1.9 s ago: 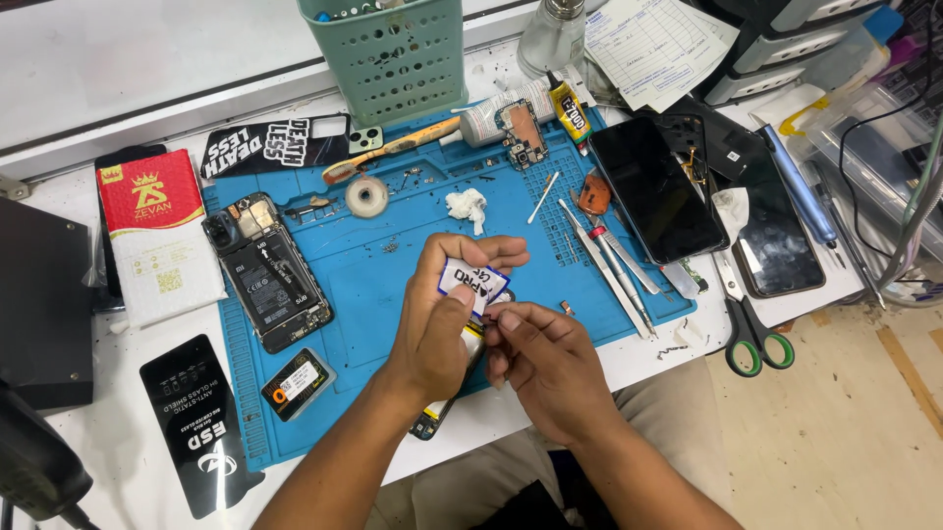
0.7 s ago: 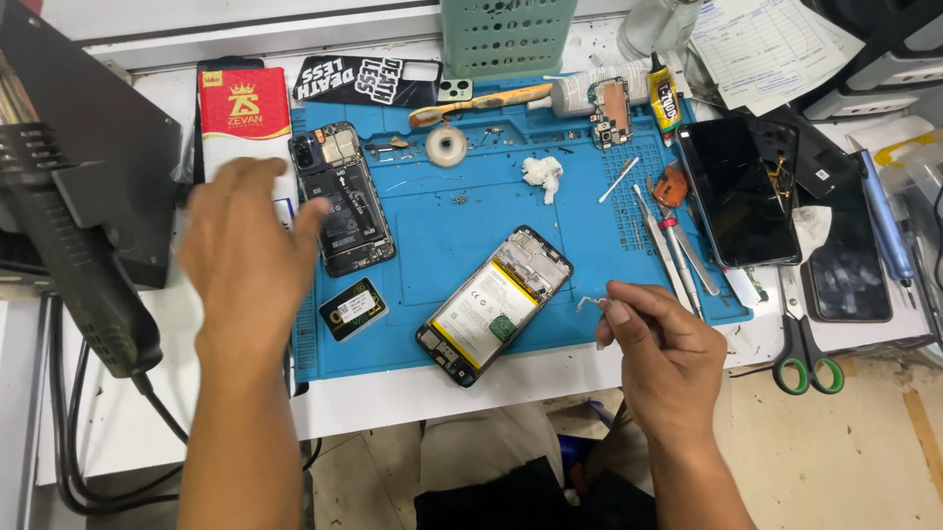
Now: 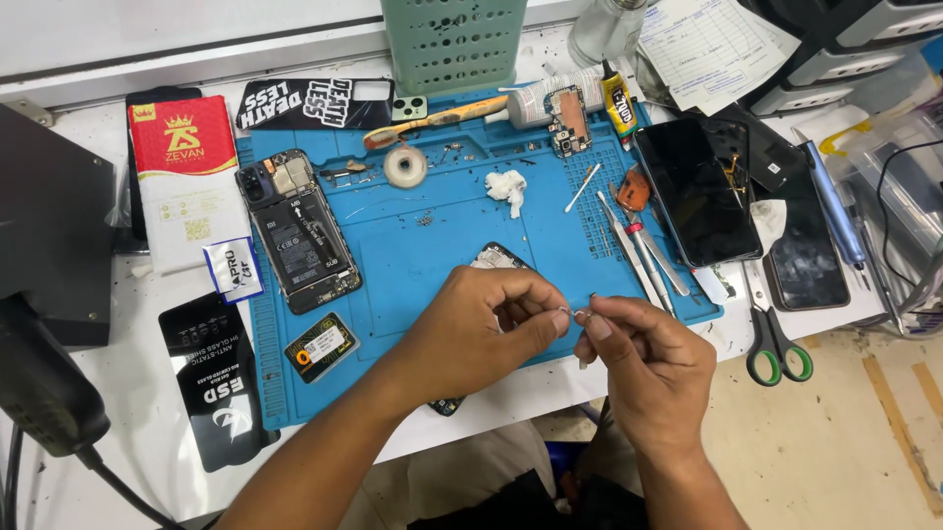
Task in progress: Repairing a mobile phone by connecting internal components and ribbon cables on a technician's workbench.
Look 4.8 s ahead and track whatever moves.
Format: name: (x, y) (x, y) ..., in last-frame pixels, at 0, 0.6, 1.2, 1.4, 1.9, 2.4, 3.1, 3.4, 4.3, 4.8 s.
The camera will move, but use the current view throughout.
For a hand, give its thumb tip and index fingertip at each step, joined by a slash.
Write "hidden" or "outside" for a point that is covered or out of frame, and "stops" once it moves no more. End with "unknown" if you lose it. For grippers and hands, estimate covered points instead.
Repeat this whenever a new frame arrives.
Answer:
thin ribbon flex cable: (579, 312) (582, 301) (578, 322) (572, 323) (572, 327) (571, 333) (571, 328) (571, 327) (575, 320) (584, 332)
left hand: (567, 318)/(571, 329) (563, 327)/(577, 295) (575, 329)/(572, 306) (567, 315)/(570, 315) (563, 314)/(570, 321) (559, 325)/(560, 341) (554, 317)/(552, 335) (555, 321)/(555, 337) (569, 329)/(578, 315) (577, 338)/(588, 319)
right hand: (595, 323)/(595, 304) (603, 320)/(598, 302) (588, 338)/(583, 324) (583, 340)/(579, 316) (585, 336)/(573, 331) (585, 342)/(573, 351) (578, 347)/(569, 349) (578, 347)/(571, 346) (587, 323)/(585, 312) (595, 335)/(592, 328)

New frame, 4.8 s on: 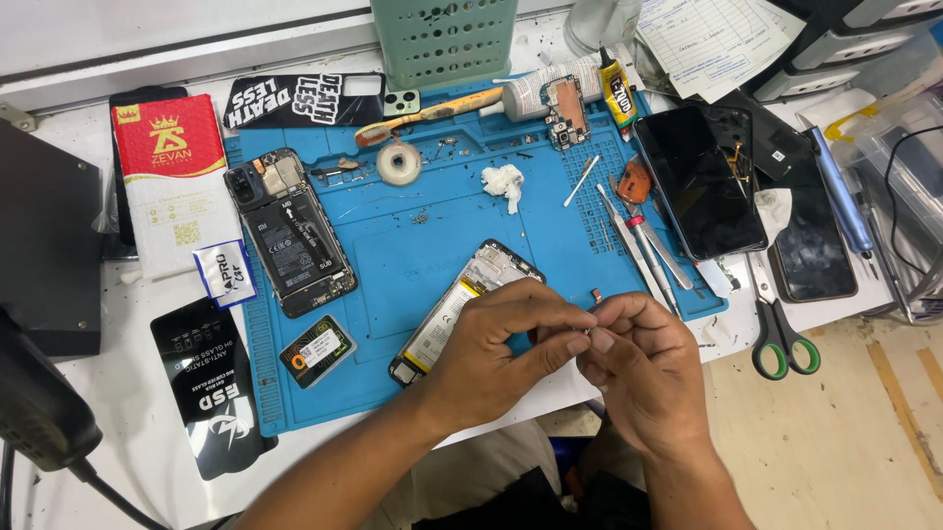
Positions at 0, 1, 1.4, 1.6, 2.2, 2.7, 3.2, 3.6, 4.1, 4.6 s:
thin ribbon flex cable: (589, 331) (577, 385) (568, 395) (567, 400) (569, 405) stops
left hand: (582, 339)/(593, 319) (574, 373)/(573, 361) (568, 385)/(567, 372) (566, 393)/(564, 379) (567, 397)/(567, 381) stops
right hand: (600, 333)/(597, 326) (591, 370)/(586, 381) (582, 382)/(577, 387) (579, 388)/(577, 395) (577, 394)/(576, 398) (581, 388)/(576, 390) (584, 393)/(574, 394) (590, 400)/(570, 402) (585, 396)/(574, 397) (582, 396)/(573, 400)

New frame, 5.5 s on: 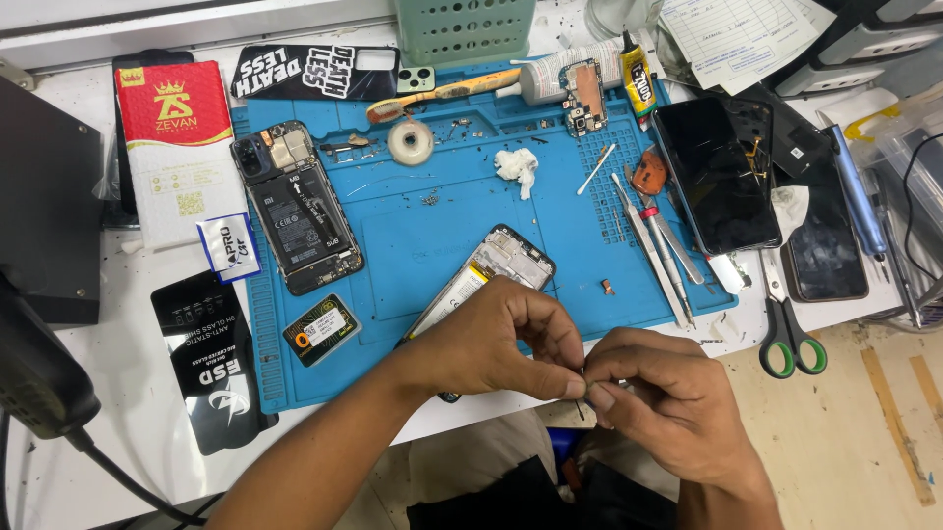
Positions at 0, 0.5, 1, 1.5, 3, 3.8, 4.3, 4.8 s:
thin ribbon flex cable: (581, 399) (581, 399) (581, 399) (581, 399) (582, 398) (605, 346) (601, 332) (584, 328)
left hand: (583, 390)/(575, 370) (582, 389)/(575, 369) (583, 389)/(576, 369) (583, 387)/(576, 368) (583, 390)/(576, 368) (602, 353)/(598, 344) (596, 333)/(599, 331) (580, 318)/(574, 319)
right hand: (590, 386)/(582, 387) (596, 386)/(579, 389) (598, 385)/(579, 388) (596, 384)/(578, 387) (599, 383)/(578, 389) (614, 346)/(617, 352) (608, 332)/(609, 332) (620, 338)/(617, 343)

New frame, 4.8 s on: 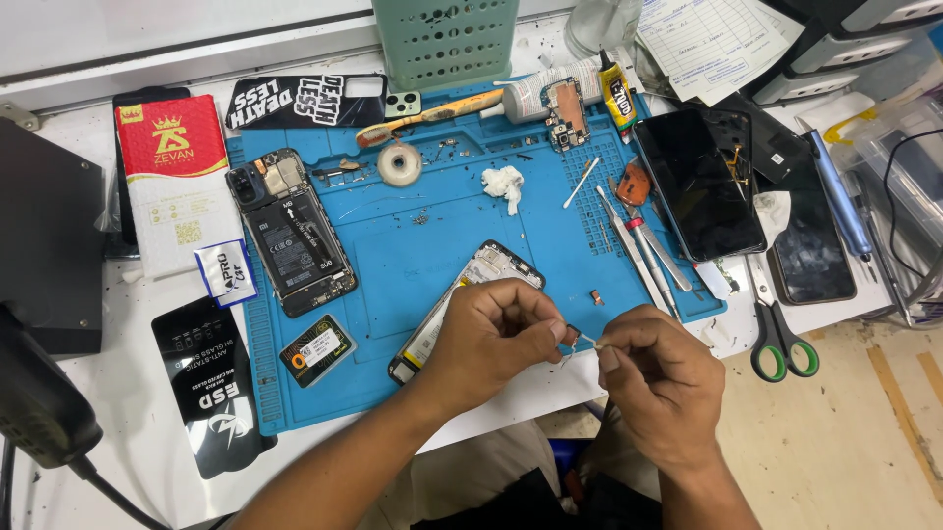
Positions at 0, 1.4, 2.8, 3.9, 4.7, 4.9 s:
thin ribbon flex cable: (570, 339) (552, 312) (594, 330) (605, 281) (585, 300) (574, 301)
opened phone with yellow-edged white battery: (467, 321) (467, 321) (475, 326) (513, 313) (539, 314) (532, 314)
left hand: (566, 329)/(560, 330) (544, 301)/(543, 301) (510, 353)/(443, 313) (527, 301)/(536, 271) (554, 332)/(592, 295) (549, 330)/(581, 291)
right hand: (606, 347)/(603, 352) (600, 497)/(546, 506) (605, 325)/(598, 315) (626, 303)/(621, 285) (620, 299)/(610, 307) (608, 307)/(605, 312)

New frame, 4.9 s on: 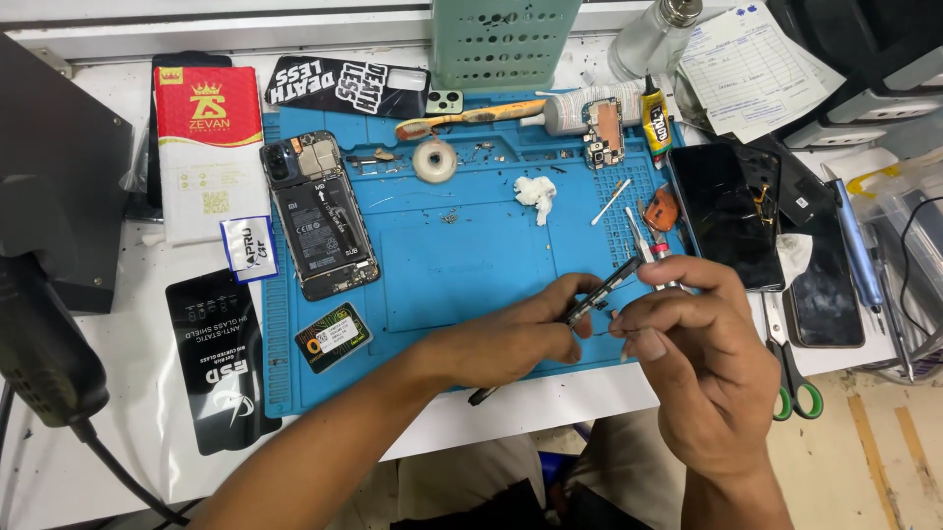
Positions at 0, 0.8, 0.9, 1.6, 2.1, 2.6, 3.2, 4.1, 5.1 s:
left hand: (576, 345)/(608, 310) (570, 363)/(608, 318) (568, 365)/(606, 326) (569, 352)/(560, 331) (569, 356)/(556, 334) (570, 358)/(556, 338) (574, 345)/(568, 335) (580, 335)/(600, 306) (588, 366)/(578, 264)
right hand: (645, 329)/(640, 334) (621, 317)/(618, 320) (617, 317)/(613, 317) (612, 310)/(614, 320) (615, 314)/(614, 319) (613, 316)/(613, 321) (607, 327)/(610, 326) (626, 350)/(608, 346) (599, 347)/(598, 352)

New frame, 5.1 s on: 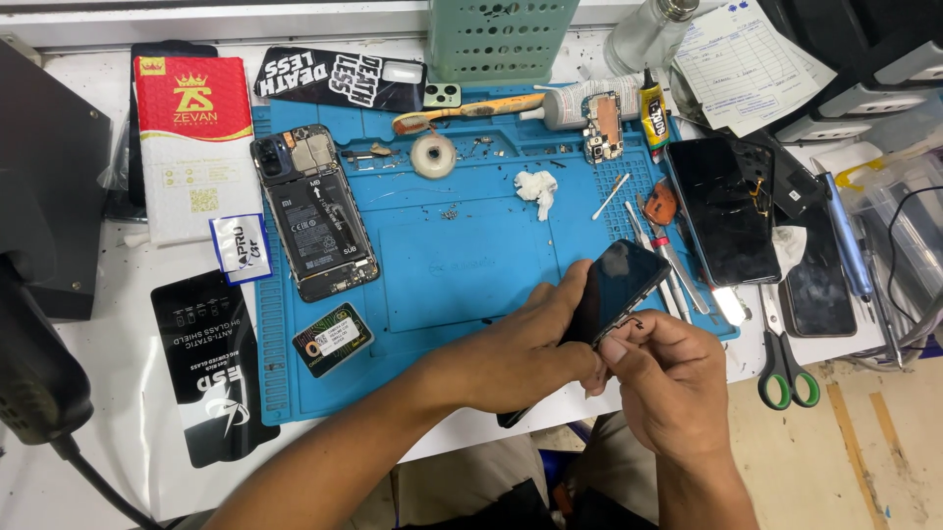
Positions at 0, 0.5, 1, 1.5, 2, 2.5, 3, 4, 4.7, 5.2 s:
thin ribbon flex cable: (628, 322) (628, 326) (625, 328) (628, 326) (622, 319) (621, 317) (618, 304) hidden hidden hidden
opened phone with yellow-edged white battery: (585, 327) (584, 327) (582, 330) (581, 333) (575, 330) (575, 331) (569, 335) (569, 353) (567, 361) (564, 366)
left hand: (603, 362)/(583, 258) (597, 364)/(576, 258) (589, 357)/(580, 266) (592, 364)/(575, 268) (594, 352)/(568, 265) (588, 351)/(565, 266) (581, 358)/(603, 349) (579, 304)/(633, 363) (582, 305)/(636, 380) (582, 304)/(634, 379)
right hand: (608, 343)/(606, 348) (606, 342)/(610, 344) (605, 340)/(601, 339) (601, 350)/(608, 342) (603, 352)/(606, 345) (605, 348)/(604, 338) (599, 342)/(591, 336) (631, 301)/(615, 248) (610, 307)/(598, 271) (598, 308)/(598, 279)

